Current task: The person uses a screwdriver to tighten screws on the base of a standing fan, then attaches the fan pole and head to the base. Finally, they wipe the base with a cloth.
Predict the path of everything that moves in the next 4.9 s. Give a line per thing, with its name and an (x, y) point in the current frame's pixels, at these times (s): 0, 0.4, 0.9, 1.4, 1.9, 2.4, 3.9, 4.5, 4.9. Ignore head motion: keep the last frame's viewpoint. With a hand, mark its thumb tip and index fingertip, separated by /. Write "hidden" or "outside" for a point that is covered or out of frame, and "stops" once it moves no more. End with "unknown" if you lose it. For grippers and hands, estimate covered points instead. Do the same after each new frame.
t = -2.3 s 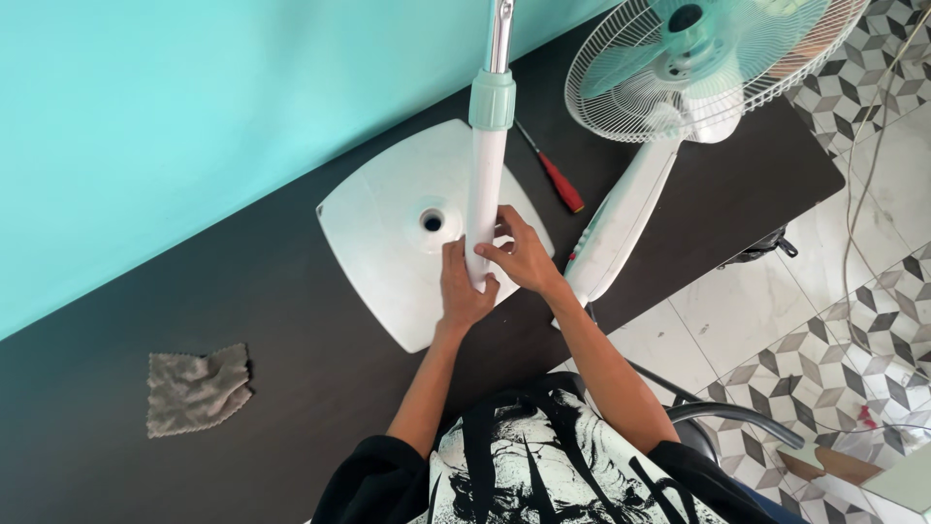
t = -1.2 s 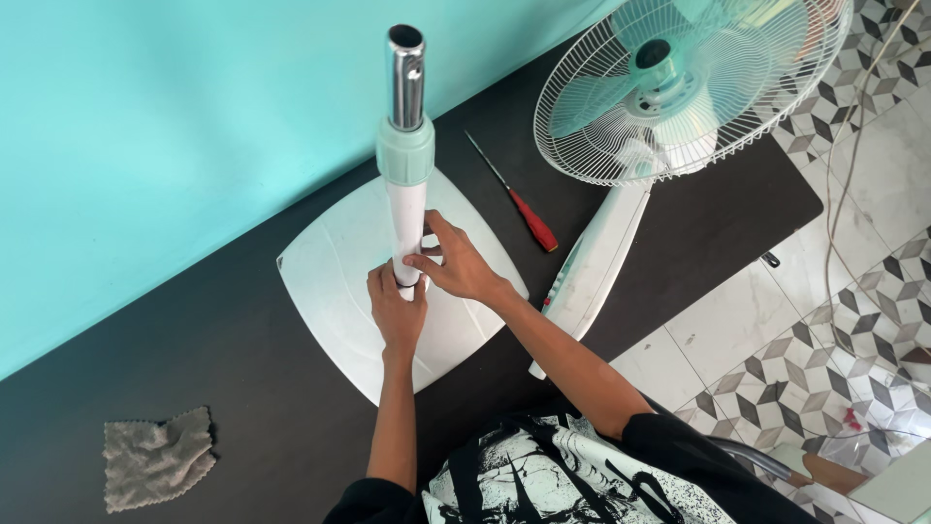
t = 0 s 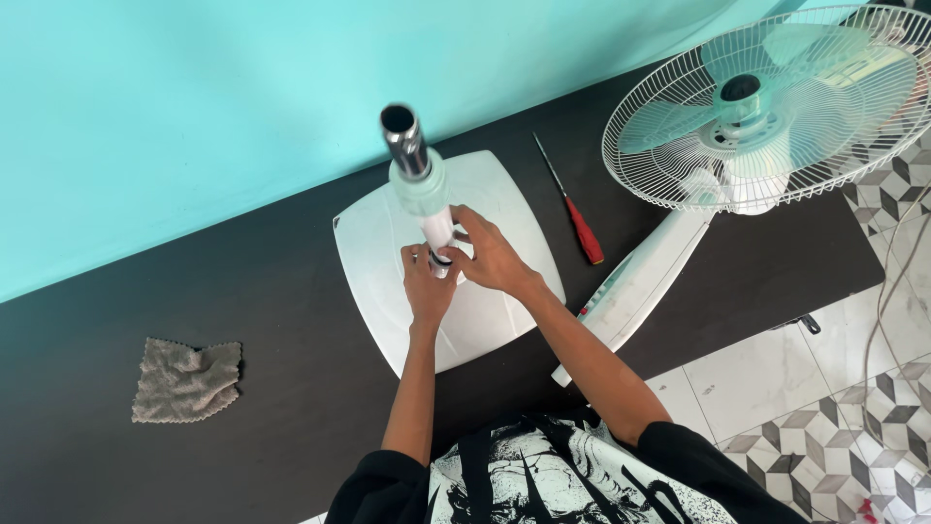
white fan pole with green collar and chrome tip: (423, 196) (436, 215) (416, 197) (440, 209) (442, 219) (452, 215) (454, 202) (452, 193) (470, 174)
white square fan base: (448, 265) (448, 265) (448, 265) (448, 265) (448, 265) (448, 265) (448, 265) (445, 255) (458, 243)
left hand: (459, 261)/(436, 245) (460, 258)/(436, 250) (451, 262)/(439, 253) (452, 266)/(428, 238) (455, 264)/(426, 239) (454, 259)/(426, 236) (406, 299)/(376, 294) (418, 332)/(366, 326) (426, 324)/(377, 309)
right hand: (439, 251)/(441, 213) (442, 255)/(439, 216) (428, 249)/(435, 214) (433, 251)/(438, 211) (424, 253)/(439, 216) (424, 240)/(425, 237) (427, 253)/(445, 225) (489, 288)/(501, 251) (502, 278)/(515, 244)

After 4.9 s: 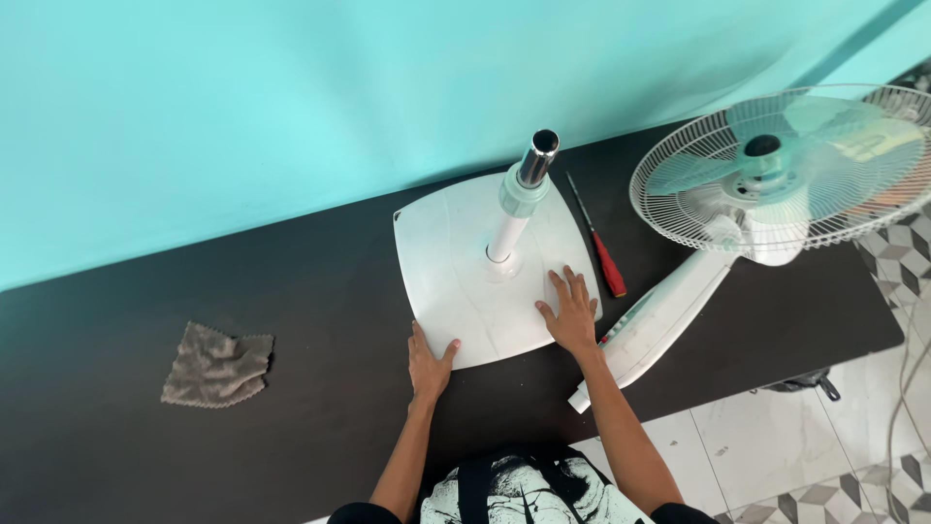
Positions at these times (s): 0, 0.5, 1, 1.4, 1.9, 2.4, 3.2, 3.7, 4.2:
white fan pole with green collar and chrome tip: (519, 204) (541, 194) (550, 177) stops
white square fan base: (498, 268) (515, 264) (529, 245) stops
fan head with wire cage and white control column: (730, 226) (730, 226) (750, 241) (762, 244) (753, 243) (763, 236) (774, 231) (772, 234) (779, 239)
left hand: (460, 342)/(412, 324) (467, 334)/(423, 312) (508, 351)/(489, 326) (591, 391)/(571, 353) (605, 393)/(572, 350) (610, 397)/(581, 351) (616, 394)/(589, 344) stops
right hand: (537, 305)/(552, 273) (553, 307)/(569, 276) (622, 326)/(637, 315) (674, 305)/(703, 302) (750, 271)/(747, 276) (778, 247)/(738, 233) (802, 260)/(775, 237) (782, 258)/(758, 243) (794, 262)/(782, 246)

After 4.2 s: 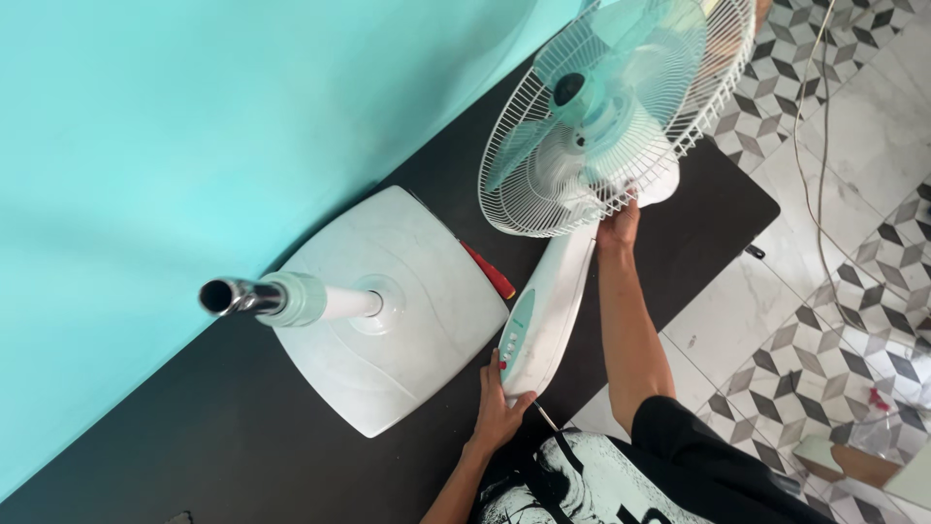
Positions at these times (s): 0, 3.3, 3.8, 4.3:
fan head with wire cage and white control column: (582, 201) outside outside outside
white power cord: (547, 418) (350, 332) (339, 338) (347, 349)
left hand: (536, 391)/(494, 349) (237, 103)/outside (233, 118)/outside (215, 135)/outside

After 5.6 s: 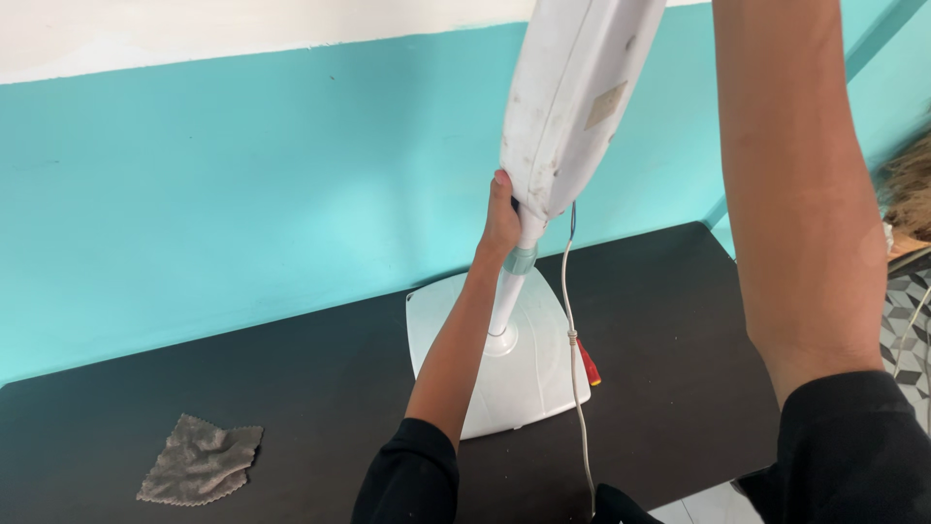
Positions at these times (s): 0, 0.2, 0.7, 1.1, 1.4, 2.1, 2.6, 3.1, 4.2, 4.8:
fan head with wire cage and white control column: (575, 80) (568, 95) (549, 91) (552, 83) (564, 84) (559, 83) (532, 102) (531, 108) (540, 136) (544, 138)
white power cord: (573, 338) (571, 337) (567, 329) (571, 326) (572, 324) (579, 330) (572, 318) (575, 309) (545, 325) (545, 325)
left hand: (495, 174)/(536, 167) (492, 173)/(535, 170) (489, 178)/(523, 159) (492, 180)/(519, 154) (491, 160)/(544, 160) (494, 142)/(552, 139) (480, 155)/(517, 134) (483, 163)/(527, 153) (533, 282)/(527, 257) (535, 289)/(523, 267)

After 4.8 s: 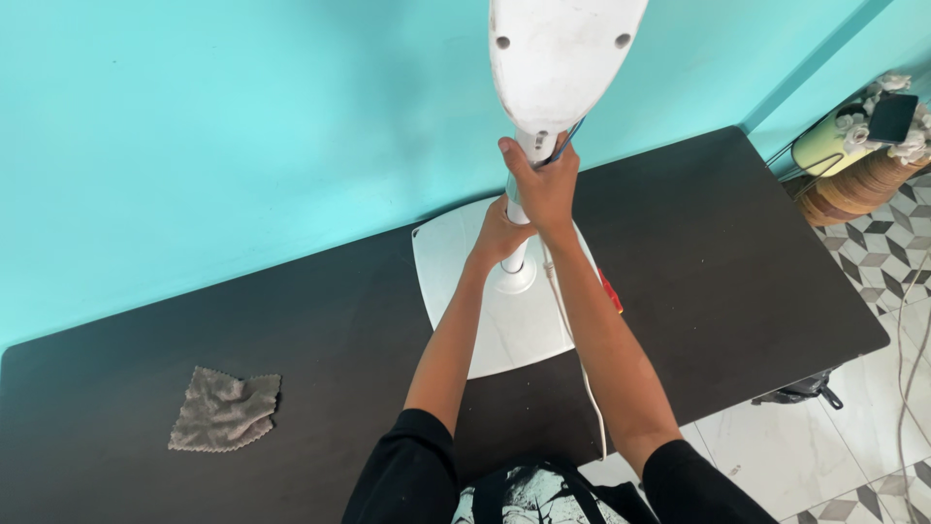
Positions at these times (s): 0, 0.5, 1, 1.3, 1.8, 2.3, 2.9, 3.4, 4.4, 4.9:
white fan pole with green collar and chrome tip: (516, 208) (520, 211) (542, 204) stops
fan head with wire cage and white control column: (563, 51) (562, 94) stops
gray-brown cloth: (224, 410) (224, 410) (224, 410) (224, 410) (154, 437) (229, 412) (423, 406) (556, 362) (655, 251) (669, 206)
left hand: (547, 225)/(535, 199) (539, 236)/(519, 225) (487, 284)/(467, 270) (384, 365)/(374, 358) (267, 432)/(246, 420) (358, 400)/(352, 386) (498, 373)/(498, 355) (526, 359)/(541, 334) (549, 262)/(531, 238) (538, 263)/(524, 241)
right hand: (503, 141)/(522, 135) (515, 201)/(550, 163) (532, 288)/(579, 279) (463, 344)/(482, 327) (398, 384)/(405, 364) (414, 390)/(430, 369) (506, 380)/(518, 359) (545, 366)/(551, 345) (562, 311)/(582, 282) (576, 295)/(594, 262)

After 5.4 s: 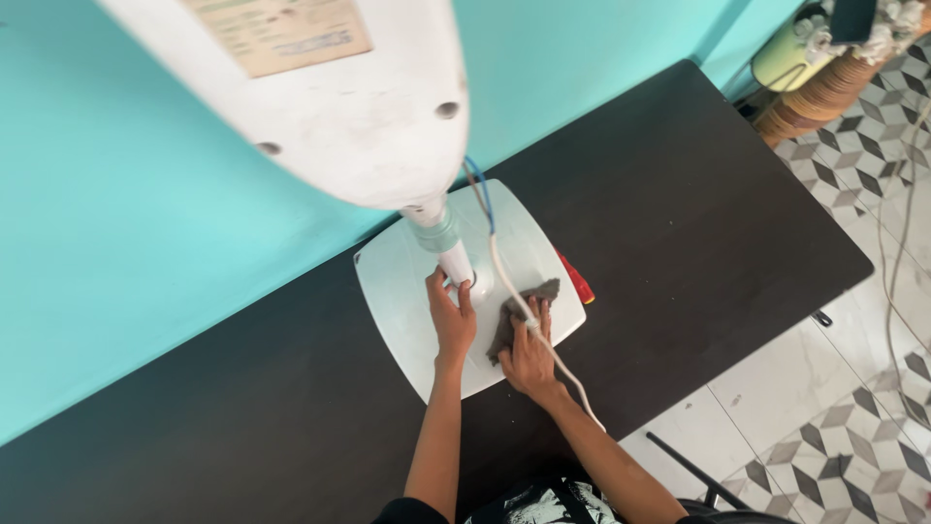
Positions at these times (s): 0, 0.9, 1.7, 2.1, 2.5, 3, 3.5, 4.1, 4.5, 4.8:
gray-brown cloth: (522, 314) (501, 220) (426, 227) (504, 223) (484, 262) (504, 326) (499, 290) (546, 299) (477, 205) (499, 244)
white power cord: (532, 325) (532, 325) (532, 325) (532, 325) (532, 325) (532, 325) (532, 325) (552, 280) (520, 293) (531, 289)
left hand: (466, 283)/(446, 264) (468, 280)/(449, 261) (468, 275)/(447, 256) (470, 274)/(449, 257) (467, 273)/(452, 253) (470, 280)/(467, 265) (497, 284)/(500, 253) (541, 289)/(540, 264) (461, 207)/(461, 174) (509, 245)/(489, 208)
right hand: (508, 347)/(518, 312) (493, 245)/(489, 218) (436, 248)/(418, 228) (492, 242)/(486, 219) (494, 274)/(485, 249) (528, 339)/(516, 321) (504, 325)/(506, 280) (580, 324)/(578, 318) (553, 327)/(549, 326) (555, 323)/(549, 322)

